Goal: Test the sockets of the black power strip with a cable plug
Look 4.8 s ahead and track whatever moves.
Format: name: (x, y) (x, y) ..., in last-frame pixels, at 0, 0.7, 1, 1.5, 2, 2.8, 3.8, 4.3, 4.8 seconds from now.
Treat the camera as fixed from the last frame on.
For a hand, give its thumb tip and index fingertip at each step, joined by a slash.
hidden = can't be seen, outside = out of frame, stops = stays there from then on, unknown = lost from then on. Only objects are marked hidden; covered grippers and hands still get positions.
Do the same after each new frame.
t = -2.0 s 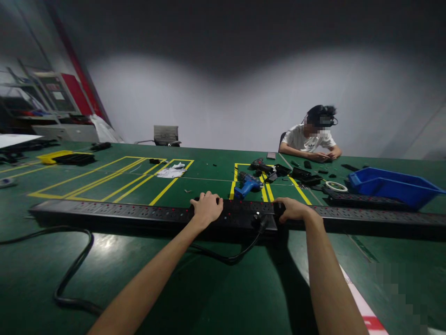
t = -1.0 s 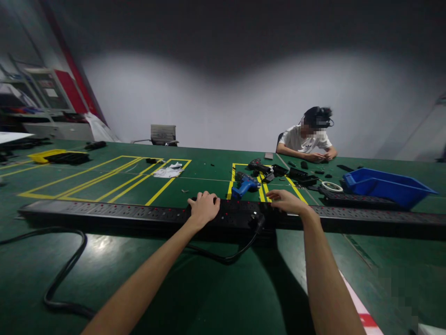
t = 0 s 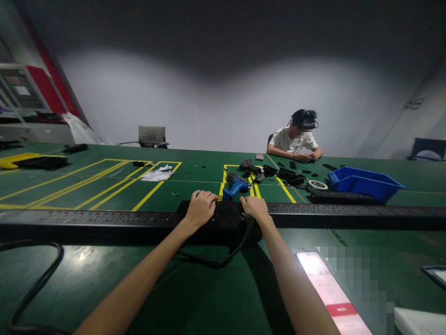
black plug with cable: (248, 221) (242, 219) (231, 205) (216, 200) (216, 200) (216, 201) (222, 203) stops
left hand: (215, 201)/(220, 199) (242, 231)/(258, 222) (236, 208)/(235, 200) (222, 200)/(220, 196) (220, 201)/(222, 193) (221, 201)/(221, 190) (224, 204)/(227, 198) stops

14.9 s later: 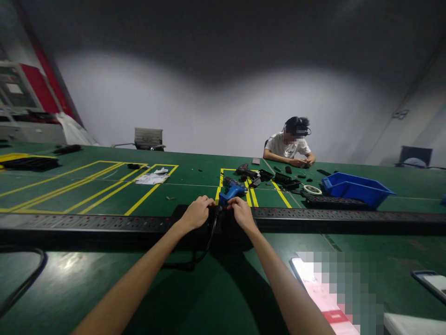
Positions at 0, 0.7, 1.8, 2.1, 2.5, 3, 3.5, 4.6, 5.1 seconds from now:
right hand: (234, 204)/(228, 203) (231, 206)/(226, 208) (233, 208)/(225, 208) (232, 207)/(225, 208) (224, 213)/(219, 204) (218, 215)/(216, 205) (216, 213)/(217, 209) (218, 208)/(215, 206) (219, 216)/(216, 205)

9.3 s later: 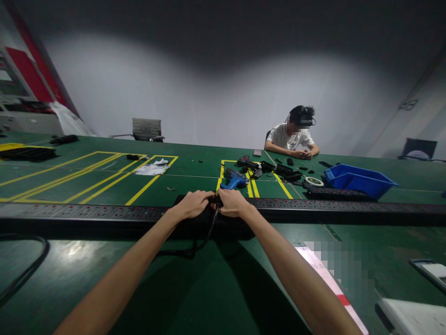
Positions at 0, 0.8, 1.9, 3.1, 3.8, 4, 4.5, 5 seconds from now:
right hand: (213, 205)/(219, 197) (215, 204)/(219, 198) (220, 205)/(219, 198) (224, 202)/(219, 196) (219, 196)/(218, 197) (224, 202)/(218, 196) (215, 205)/(222, 198) (214, 203)/(221, 198)

